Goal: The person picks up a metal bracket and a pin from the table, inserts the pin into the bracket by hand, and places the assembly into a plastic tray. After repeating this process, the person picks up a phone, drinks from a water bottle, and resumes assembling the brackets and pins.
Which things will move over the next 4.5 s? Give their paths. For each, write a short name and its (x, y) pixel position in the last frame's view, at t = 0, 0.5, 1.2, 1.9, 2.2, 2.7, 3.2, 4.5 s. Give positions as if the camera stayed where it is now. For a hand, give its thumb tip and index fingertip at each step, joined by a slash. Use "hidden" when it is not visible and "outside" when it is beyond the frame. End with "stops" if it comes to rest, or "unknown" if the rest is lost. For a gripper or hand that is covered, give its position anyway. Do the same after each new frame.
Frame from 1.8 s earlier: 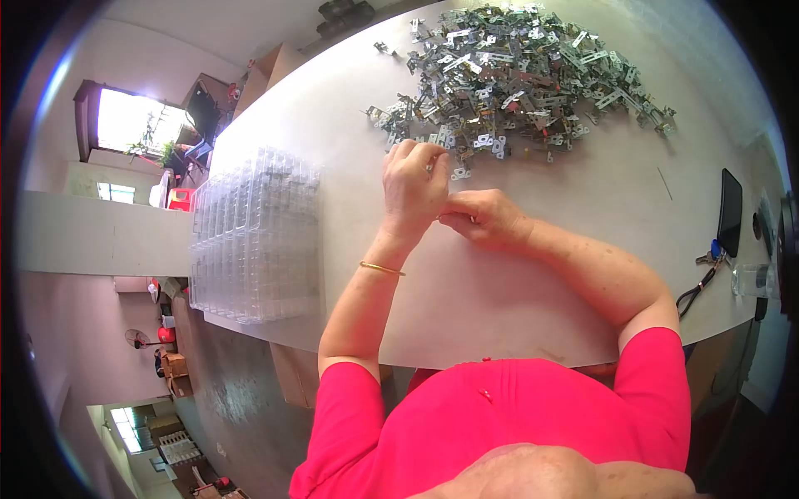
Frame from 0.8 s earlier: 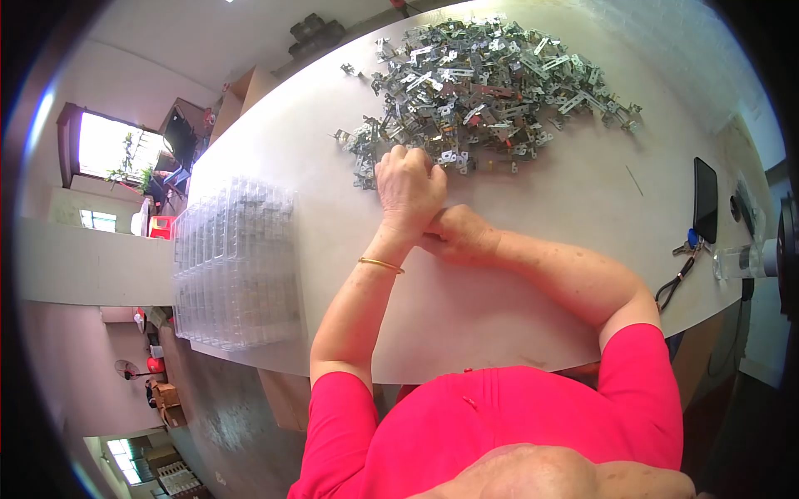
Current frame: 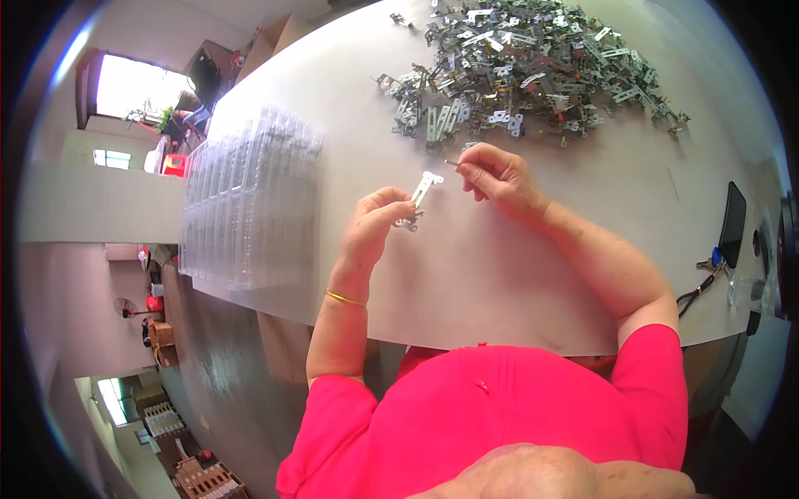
slotted silver metal bracket: (418, 200) (418, 186) (429, 175) (409, 176) (413, 175) (422, 172) (429, 179) (419, 179)
thin metal pin: (452, 163) (450, 165) (452, 154) (430, 156) (430, 159) (432, 165) stops
left hand: (410, 203)/(413, 207) (405, 194)/(396, 188) (422, 163)/(436, 164) (405, 162)/(418, 164) (409, 163)/(422, 165) (419, 169)/(427, 169) (434, 183)/(437, 179) (415, 175)/(425, 174)
right hand: (462, 171)/(460, 172) (459, 170)/(459, 174) (461, 159)/(460, 162) (437, 168)/(437, 169) stops

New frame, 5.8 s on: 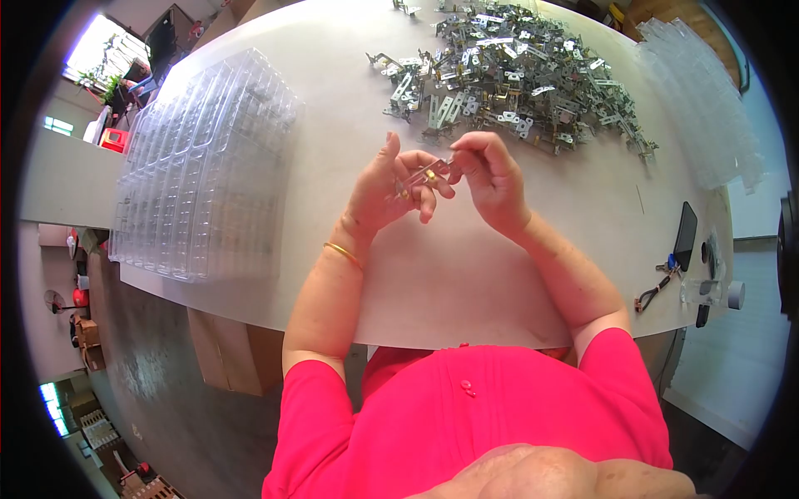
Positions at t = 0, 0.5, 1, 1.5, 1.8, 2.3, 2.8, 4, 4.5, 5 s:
slotted silver metal bracket: (419, 178) (419, 144) (418, 159) (426, 159) (433, 166) (419, 149) (418, 148) (441, 157) (430, 140) (428, 147)
thin metal pin: (451, 158) (453, 138) (436, 146) (435, 150) (437, 150) (441, 142) (438, 144) (455, 129) (440, 144) (434, 152)
left hand: (402, 139)/(443, 167) (403, 141)/(422, 135) (418, 148)/(428, 163) (433, 159)/(434, 169) (442, 168)/(441, 174) (408, 145)/(420, 160) (415, 149)/(422, 164) (429, 165)/(439, 161) (431, 158)/(429, 151) (432, 159)/(425, 149)
right hand: (458, 158)/(458, 151) (461, 142)/(459, 141) (447, 158)/(449, 157) (445, 160)/(447, 148) (446, 157)/(450, 150) (452, 149)/(449, 153) (449, 153)/(449, 155) (461, 139)/(456, 140) (453, 152)/(453, 146) (450, 158)/(449, 154)

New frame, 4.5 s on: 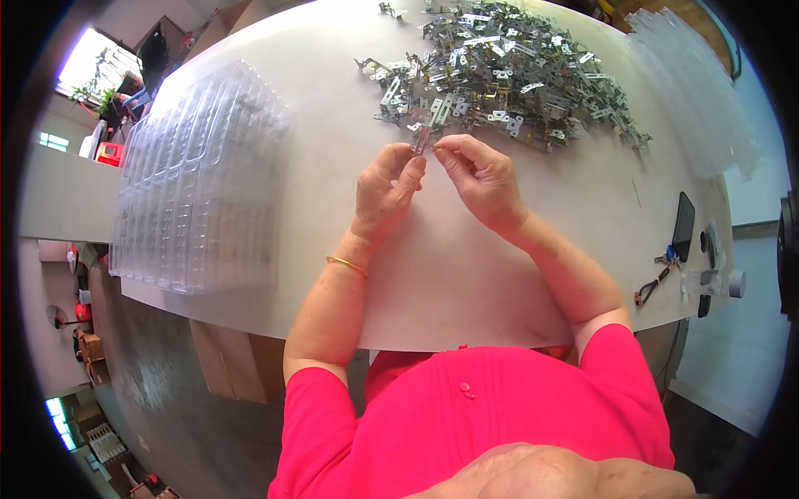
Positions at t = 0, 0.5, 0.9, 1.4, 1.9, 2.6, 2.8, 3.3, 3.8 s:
slotted silver metal bracket: (419, 143) (418, 150) (388, 129) (389, 137) (391, 133) (385, 151) (381, 150) (208, 155) (117, 156)
left hand: (422, 161)/(419, 154) (422, 162)/(416, 152) (385, 144)/(382, 146) (386, 149)/(378, 156) (382, 151)/(379, 154) (388, 162)/(377, 160) (383, 164)/(371, 163) (193, 197)/(192, 188) (115, 161)/(113, 170)
right hand: (443, 154)/(443, 149) (440, 160)/(439, 156) (437, 163)/(436, 160) (436, 166)/(436, 162) (433, 165)/(431, 162) (433, 165)/(431, 163) (438, 158)/(435, 158) stops

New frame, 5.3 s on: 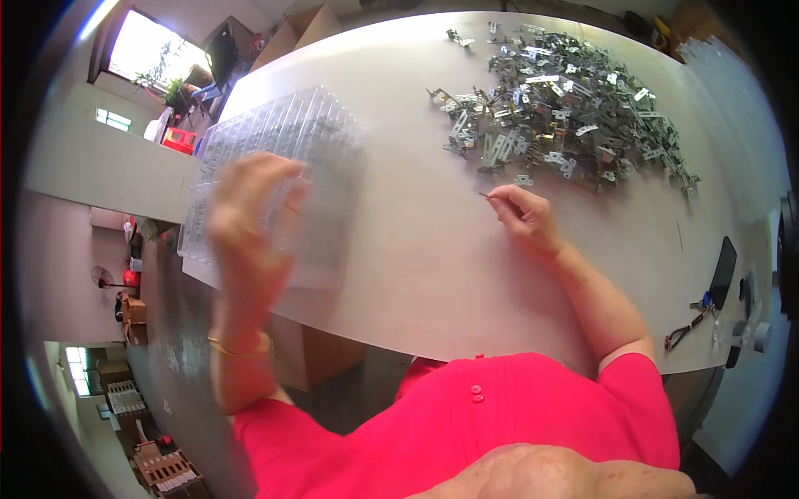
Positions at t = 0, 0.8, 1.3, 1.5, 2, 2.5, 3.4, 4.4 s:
thin metal pin: (484, 195) (483, 200) (488, 194) (509, 176) (504, 179) (503, 182) (465, 176) (462, 183)
slotted silver metal bracket: hidden (488, 99) (489, 81) (466, 162) (465, 209) (475, 185) (451, 186) (457, 189)
left hand: (297, 185)/(295, 170) (491, 112)/(476, 104) (484, 101)/(473, 102) (467, 171)/(457, 176) (457, 227)/(442, 224) (476, 189)/(472, 186) (445, 178)/(456, 178) (461, 191)/(461, 186)
right hand: (493, 203)/(492, 199) (495, 207)/(495, 204) (497, 203)/(497, 201) (515, 183)/(512, 184) (510, 187)/(508, 189) (510, 189)/(507, 191) (472, 186)/(474, 183) (470, 192)/(470, 184)

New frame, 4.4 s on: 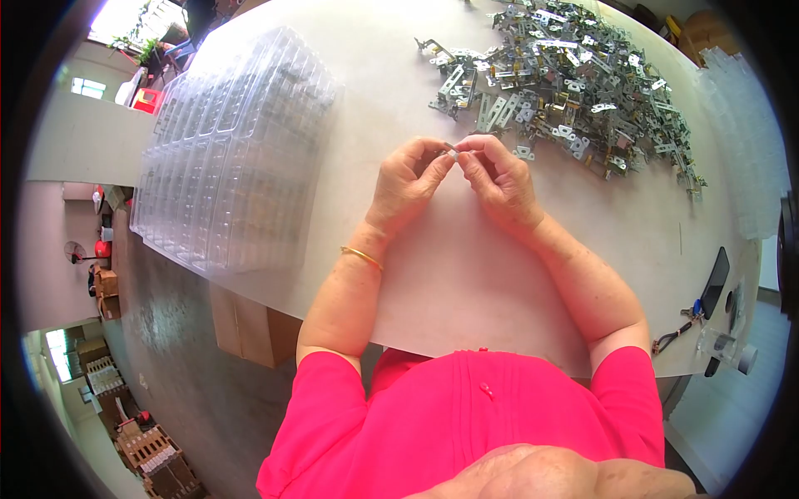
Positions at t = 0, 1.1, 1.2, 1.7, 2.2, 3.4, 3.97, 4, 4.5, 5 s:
thin metal pin: (452, 148) (455, 143) (455, 143) (452, 146) (459, 150) (468, 138) (453, 146) stops
slotted silver metal bracket: (446, 156) (434, 150) (435, 150) (440, 152) (457, 181) (426, 135) (437, 151) (438, 151) (438, 146) (448, 155)
left hand: (450, 158)/(451, 152) (423, 143)/(438, 141) (424, 144)/(439, 141) (439, 152)/(439, 140) (457, 185)/(449, 173) (409, 137)/(430, 123) (432, 145)/(438, 161) (432, 145)/(438, 161) (435, 146)/(437, 157) (454, 162)/(450, 167)
right hand: (461, 161)/(462, 152) (464, 156)/(465, 155) (464, 156)/(465, 155) (463, 154)/(459, 149) (464, 154)/(458, 160) (474, 142)/(467, 144) (461, 156)/(458, 151) stops

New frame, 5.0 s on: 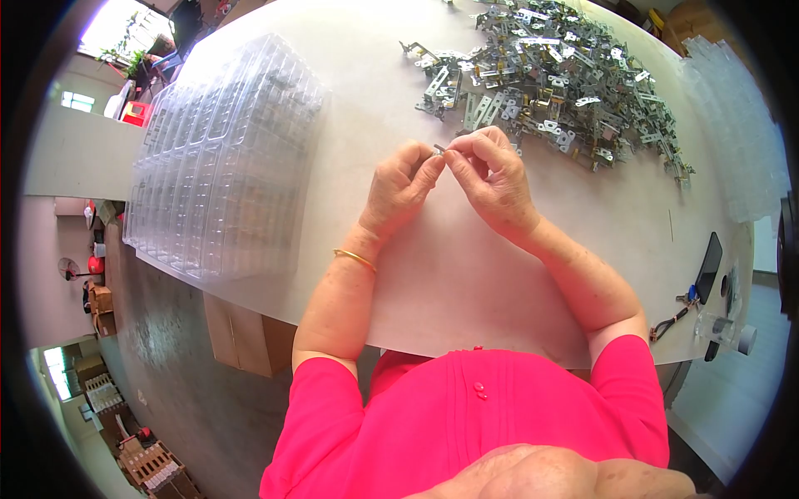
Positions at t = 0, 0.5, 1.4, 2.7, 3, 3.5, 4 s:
thin metal pin: (441, 148) (451, 132) (443, 142) (461, 123) (462, 121) (442, 141) (443, 142)
slotted silver metal bracket: (436, 155) (424, 139) (443, 157) (449, 150) (444, 144) (432, 130) (439, 138)
left hand: (442, 161)/(438, 167) (407, 138)/(417, 158) (435, 156)/(435, 167) (441, 169)/(449, 150) (437, 167)/(447, 144) (439, 161)/(426, 124) (443, 168)/(433, 128)
right hand: (451, 154)/(454, 153) (459, 143)/(456, 148) (458, 145)/(452, 150) (468, 133)/(463, 139) (474, 126)/(472, 127) (459, 151)/(461, 151) (460, 150)/(465, 151)

